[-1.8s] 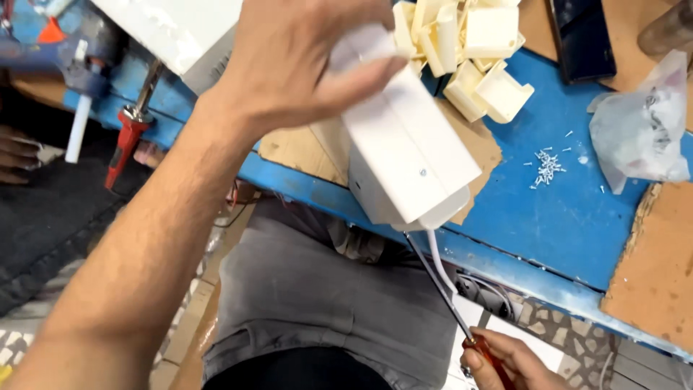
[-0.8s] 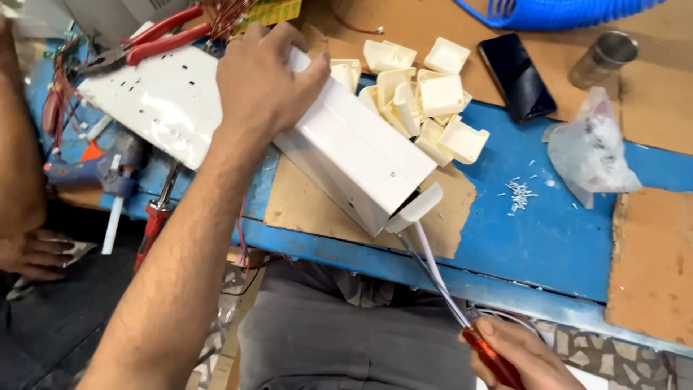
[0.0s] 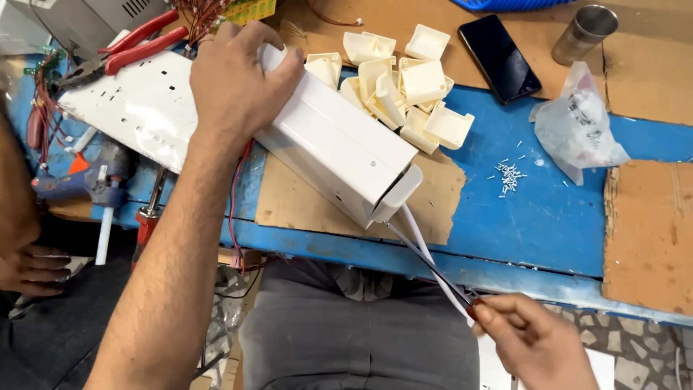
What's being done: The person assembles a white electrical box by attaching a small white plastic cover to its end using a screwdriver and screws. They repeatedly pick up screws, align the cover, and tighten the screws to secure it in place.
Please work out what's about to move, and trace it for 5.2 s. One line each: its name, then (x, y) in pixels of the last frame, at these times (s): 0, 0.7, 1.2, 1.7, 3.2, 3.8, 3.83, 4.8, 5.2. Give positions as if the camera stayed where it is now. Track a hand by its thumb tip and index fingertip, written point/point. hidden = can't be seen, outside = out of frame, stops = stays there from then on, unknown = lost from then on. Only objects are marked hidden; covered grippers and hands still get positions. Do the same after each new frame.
white electrical box: (319, 134) (319, 131) (315, 126) (316, 122) (304, 110) (289, 104) (289, 104) (381, 137) (381, 137)
red-handled screwdriver: (455, 292) (464, 290) (509, 218) (469, 156) (482, 234) (534, 207) (531, 200) (535, 184) (514, 288)
small white plastic cover: (398, 194) (398, 194) (398, 194) (392, 189) (408, 186) (401, 181) (401, 180) (399, 170) (399, 170)
left hand: (296, 60)/(274, 47) (293, 58)/(275, 45) (285, 60)/(274, 42) (278, 52)/(265, 34) (390, 215)/(448, 150) (391, 208)/(436, 150) (393, 207)/(437, 148) unknown
right hand: (486, 314)/(487, 310) (501, 314)/(493, 319) (485, 254)/(488, 253) (424, 187)/(423, 176) (487, 268)/(492, 242) (514, 230)/(520, 227) (513, 224)/(519, 220) (483, 225)/(487, 221) (454, 293)/(468, 292)

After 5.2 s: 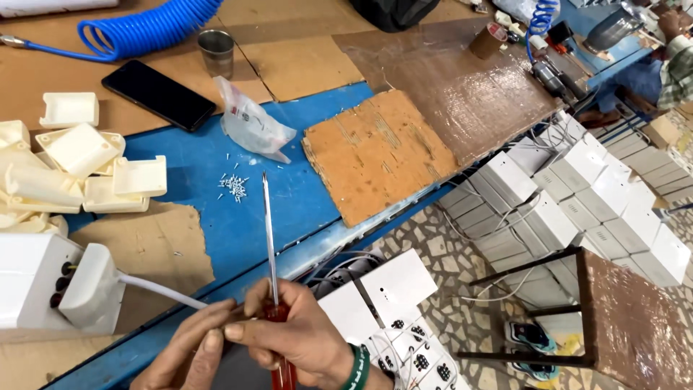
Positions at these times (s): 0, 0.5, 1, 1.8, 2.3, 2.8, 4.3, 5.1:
white electrical box: (24, 284) (24, 284) (24, 284) (24, 284) (24, 284) (24, 284) (24, 284) outside
red-handled screwdriver: (273, 276) (220, 333) (254, 331) (311, 327) (318, 327) (327, 328) (297, 279) (292, 275)
small white plastic cover: (92, 288) (92, 288) (92, 288) (92, 288) (116, 286) (136, 285) (144, 316) (151, 313)
left hand: (211, 334)/(223, 314) (180, 314)/(192, 309) (169, 303)/(190, 299) (184, 306)/(204, 300) unknown
right hand: (234, 329)/(248, 314) (302, 345)/(303, 334) unknown

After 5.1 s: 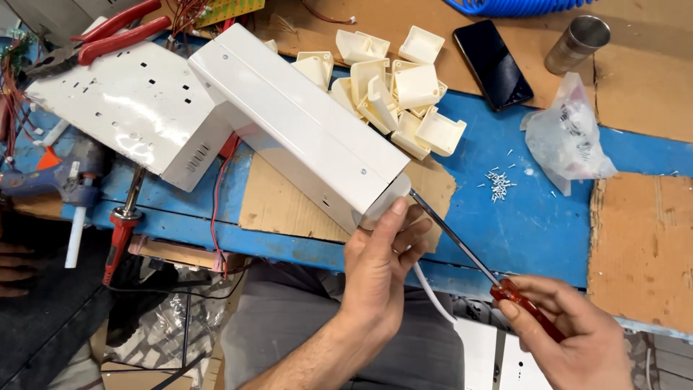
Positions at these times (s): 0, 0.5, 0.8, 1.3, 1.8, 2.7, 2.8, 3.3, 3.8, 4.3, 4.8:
white electrical box: (301, 128) (310, 125) (297, 134) (292, 145) (296, 150) (290, 149) (294, 151) (298, 153) (300, 150) stops
red-handled screwdriver: (485, 271) (484, 263) (478, 258) (481, 254) (492, 257) (468, 260) (463, 260) (495, 249) (492, 252) (487, 246) (474, 245)
small white plastic cover: (388, 200) (370, 201) stops
left hand: (396, 207)/(406, 202) (271, 7)/(259, 9) (298, 50)/(255, 37) (270, 65)/(243, 56) (273, 74)/(246, 63) (274, 71)/(249, 58) (271, 72)/(249, 61) (274, 68)/(249, 63) (280, 66)/(257, 60) stops
right hand: (513, 312)/(518, 287) (509, 295)/(516, 280) (514, 287)/(521, 290) (513, 274)/(519, 262) (522, 266)/(517, 284) (493, 299)/(494, 278) (483, 285)/(494, 267) (526, 283)/(532, 256) (514, 287)/(530, 271) (511, 273)/(523, 262) (496, 271)/(508, 254)

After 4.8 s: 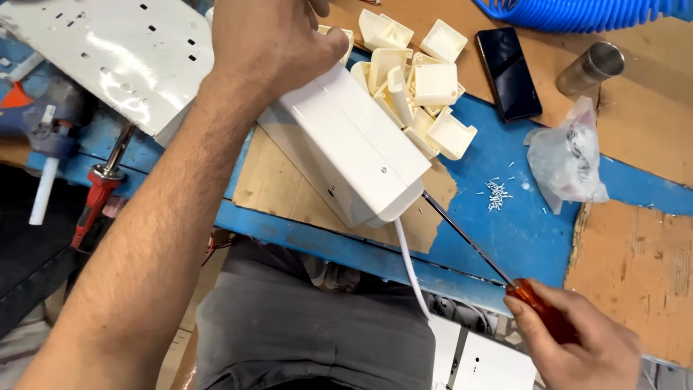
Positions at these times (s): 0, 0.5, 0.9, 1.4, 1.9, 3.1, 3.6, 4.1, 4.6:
white electrical box: (336, 131) (334, 130) (332, 135) (332, 133) (334, 135) (332, 134) (332, 128) (331, 116) (331, 116)
red-handled screwdriver: (498, 271) (489, 274) (494, 273) (486, 273) (485, 276) (484, 274) (483, 277) (426, 296) (427, 293)
left hand: (336, 37)/(315, 26) (330, 37)/(314, 24) (335, 41)/(316, 26) (330, 42)/(316, 23) (324, 38)/(317, 14) (329, 38)/(318, 15) (338, 33)/(327, 7) (336, 26)/outside (335, 26)/(321, 6)
right hand: (517, 301)/(533, 287) (510, 298)/(520, 292) (510, 303)/(517, 293) (516, 309)/(515, 300) (515, 305)/(518, 295) (511, 296)/(505, 305) (509, 294)/(496, 304) (438, 337)/(442, 308) (463, 324)/(467, 318)

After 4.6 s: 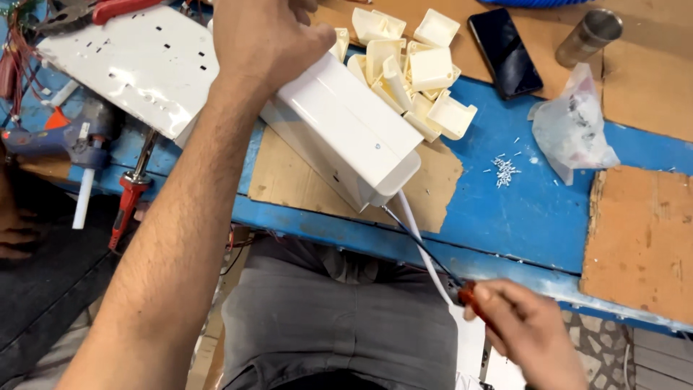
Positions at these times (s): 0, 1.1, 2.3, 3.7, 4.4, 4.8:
white electrical box: (329, 115) (338, 127) stops
red-handled screwdriver: (448, 275) (454, 289) (461, 293) (455, 292) (456, 285) (451, 285)
left hand: (320, 32)/(304, 17) (334, 40)/(310, 35) (332, 41)/(307, 37) (330, 41)/(308, 40) stops
right hand: (489, 303)/(493, 296) (477, 322)/(475, 314) (484, 299)/(481, 318) (479, 306)/(472, 318) (472, 316)/(477, 301) (472, 306)/(469, 306)

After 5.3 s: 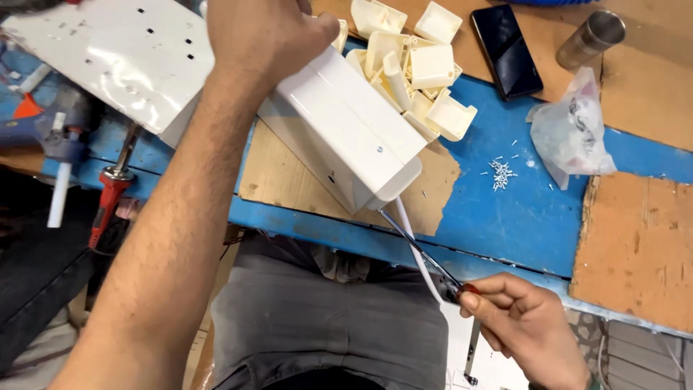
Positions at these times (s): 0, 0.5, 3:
white electrical box: (331, 115) (319, 93) hidden
red-handled screwdriver: (448, 277) (548, 247) hidden
left hand: (326, 25)/(302, 18) (311, 14)/outside unknown
right hand: (472, 300)/(467, 291) (541, 281)/(549, 270) unknown

